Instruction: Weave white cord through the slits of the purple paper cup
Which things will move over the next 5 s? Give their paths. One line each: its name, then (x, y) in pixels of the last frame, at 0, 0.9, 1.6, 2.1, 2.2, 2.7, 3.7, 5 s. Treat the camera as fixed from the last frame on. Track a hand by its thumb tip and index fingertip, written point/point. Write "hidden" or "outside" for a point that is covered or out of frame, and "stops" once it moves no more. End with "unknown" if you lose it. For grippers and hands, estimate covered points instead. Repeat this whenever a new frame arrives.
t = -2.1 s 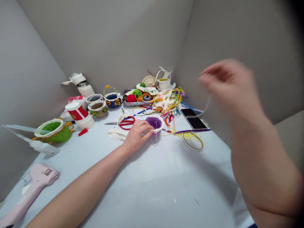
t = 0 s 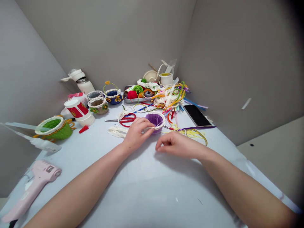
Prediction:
thin white cord: (156, 139) (156, 128) (156, 125) (159, 120) (160, 118) (158, 124) stops
left hand: (154, 129)/(155, 129) (149, 126)/(153, 126) (153, 129)/(156, 126) (153, 129)/(155, 128) (153, 129)/(155, 128) (153, 133)/(155, 133) stops
right hand: (161, 150)/(160, 153) (160, 129)/(157, 129) (157, 129)/(155, 129) (164, 127)/(161, 121) (168, 122)/(163, 120) (167, 125)/(160, 128) (165, 123)/(161, 129) (164, 123)/(161, 129)

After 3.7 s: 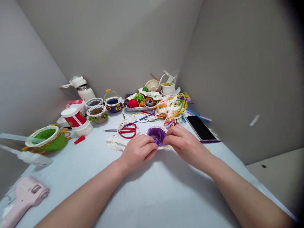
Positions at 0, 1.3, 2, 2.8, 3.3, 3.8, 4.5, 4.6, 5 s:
thin white cord: (160, 137) (160, 138) (158, 140) (156, 147) (155, 148) (158, 171) (155, 169) (156, 170) (160, 167)
left hand: (156, 149)/(158, 148) (156, 148)/(158, 148) (155, 143)/(157, 144) stops
right hand: (168, 139)/(164, 145) (167, 139)/(164, 145) (160, 135)/(160, 141) (162, 140)/(157, 140) (150, 170)/(149, 173) (152, 214)/(154, 213) outside/(159, 223) outside outside/(170, 224)

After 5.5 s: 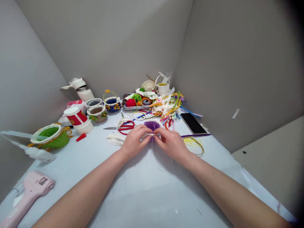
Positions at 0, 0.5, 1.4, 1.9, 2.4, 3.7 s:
thin white cord: (153, 154) (153, 154) (153, 154) (153, 154) (159, 145) (160, 145)
right hand: (155, 136)/(152, 135) (156, 135)/(154, 135) (157, 137)/(155, 134) (161, 137)/(158, 133) (165, 137)/(162, 139) (161, 137)/(158, 138)

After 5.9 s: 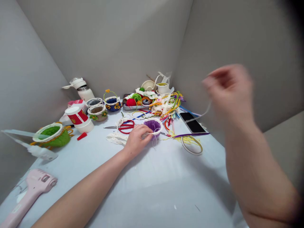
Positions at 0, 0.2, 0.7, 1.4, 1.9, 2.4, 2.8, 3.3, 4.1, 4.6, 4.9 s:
thin white cord: hidden (156, 138) (168, 113) (155, 129) (154, 128) (156, 128) (155, 128) (155, 127) (159, 125) (156, 127) (155, 127)

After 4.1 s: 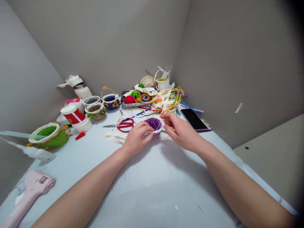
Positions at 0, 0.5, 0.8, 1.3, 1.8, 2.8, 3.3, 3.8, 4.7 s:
thin white cord: (159, 123) (155, 126) (155, 126) (155, 126) (155, 126) (155, 125) (153, 132) (151, 130) (157, 171)
right hand: (165, 126)/(160, 121) (162, 124)/(160, 129) (160, 124)/(160, 130) (158, 124)/(160, 131) (158, 125)/(159, 131) (159, 122)/(152, 122) (154, 126)/(155, 130) (153, 136)/(153, 138) (148, 212)/(149, 208)

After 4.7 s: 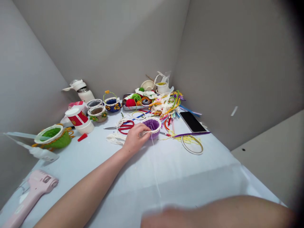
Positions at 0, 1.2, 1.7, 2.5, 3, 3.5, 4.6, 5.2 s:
thin white cord: (156, 171) (153, 158) stops
left hand: (149, 133)/(151, 133) (150, 133)/(152, 133) (151, 136)/(153, 130) (144, 133)/(151, 133) (150, 135)/(152, 134) (153, 138)/(156, 135) (151, 137)/(154, 135) (154, 137)/(155, 133)
right hand: (146, 208)/(147, 205) (161, 203)/(161, 200) (156, 137)/(153, 132) (157, 135)/(155, 135) (158, 135)/(155, 135) (160, 135)/(157, 135) (161, 135)/(158, 134) (158, 137)/(156, 136)

